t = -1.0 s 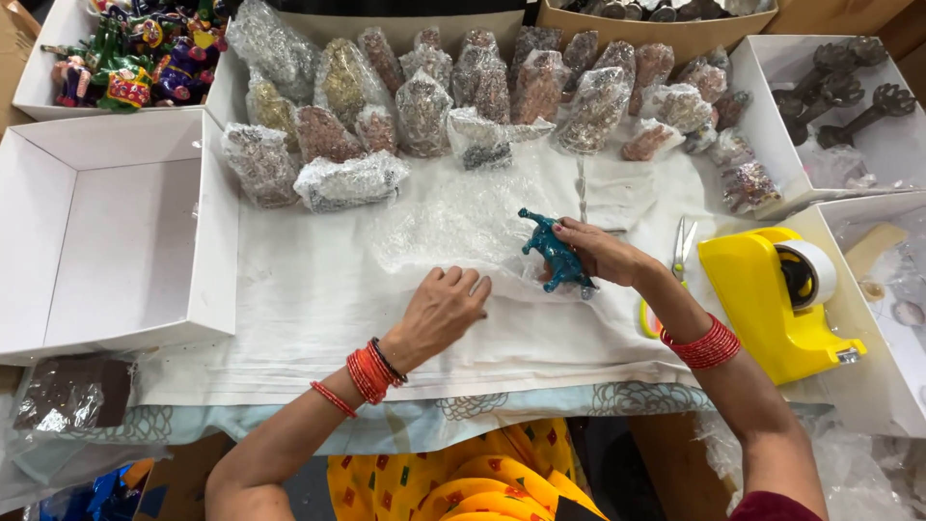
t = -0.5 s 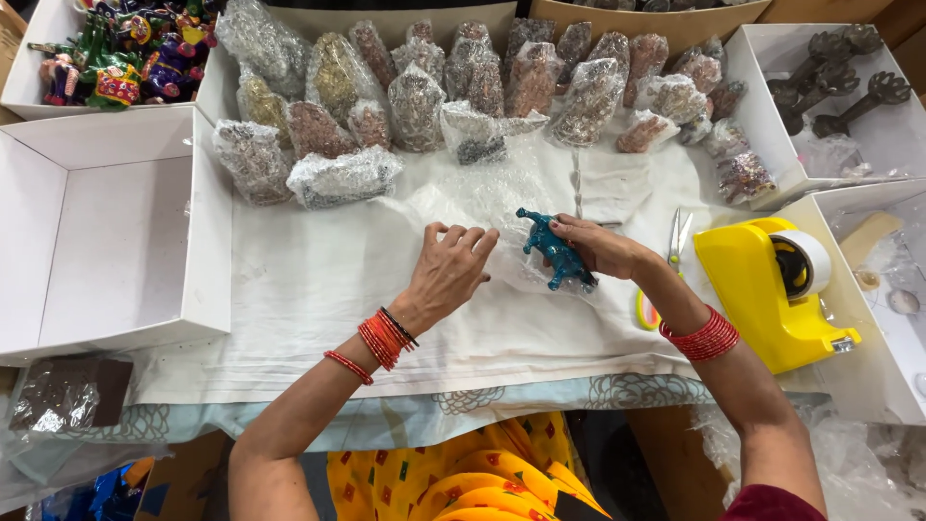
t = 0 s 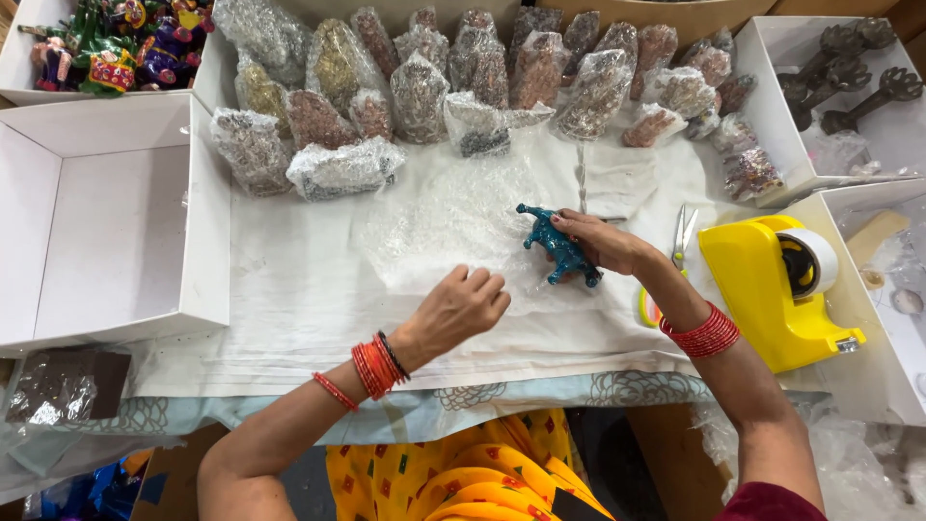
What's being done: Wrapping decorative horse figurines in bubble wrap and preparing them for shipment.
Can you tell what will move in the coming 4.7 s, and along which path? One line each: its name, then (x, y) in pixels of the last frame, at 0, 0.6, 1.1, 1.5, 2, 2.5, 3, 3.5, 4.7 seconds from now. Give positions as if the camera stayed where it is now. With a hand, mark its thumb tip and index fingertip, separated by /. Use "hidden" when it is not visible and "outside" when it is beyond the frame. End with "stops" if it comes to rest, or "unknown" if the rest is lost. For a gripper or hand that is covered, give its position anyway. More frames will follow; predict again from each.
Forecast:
teal painted horse figurine: (558, 246) (548, 243) (503, 249) (488, 272) (496, 282) (486, 286) (489, 252) (484, 237) (484, 237)
clear bubble wrap sheet: (460, 232) (456, 251) (469, 258) (482, 257) (478, 256) (506, 265) (483, 222) (481, 217) (498, 206)
left hand: (488, 298)/(482, 300) (512, 328)/(539, 299) (553, 312)/(562, 280) (571, 312)/(564, 301) (578, 366)/(570, 362) (496, 204)/(461, 186) (422, 162)/(413, 159) (449, 207)/(431, 163) (438, 150)/(430, 145)
right hand: (556, 218)/(544, 229) (536, 216)/(534, 228) (488, 226)/(495, 225) (475, 253)/(490, 238) (484, 273)/(494, 250) (561, 288)/(592, 233) (559, 179)/(561, 165) (541, 244)/(528, 215) (571, 224)/(571, 185)

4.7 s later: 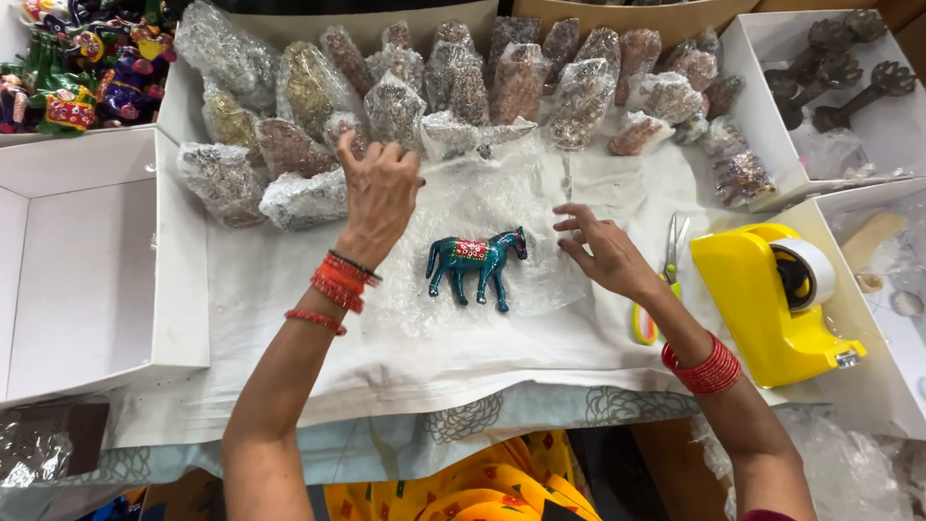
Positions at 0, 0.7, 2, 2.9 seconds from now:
clear bubble wrap sheet: (485, 232) (456, 275) (460, 279) (476, 249)
left hand: (419, 175)/(411, 172) (441, 312)/(451, 301) (445, 323)/(429, 245) (454, 273)/(432, 234)
right hand: (560, 248)/(558, 209) (519, 230)/(497, 231) (523, 294)/(505, 226) (536, 234)/(528, 212)

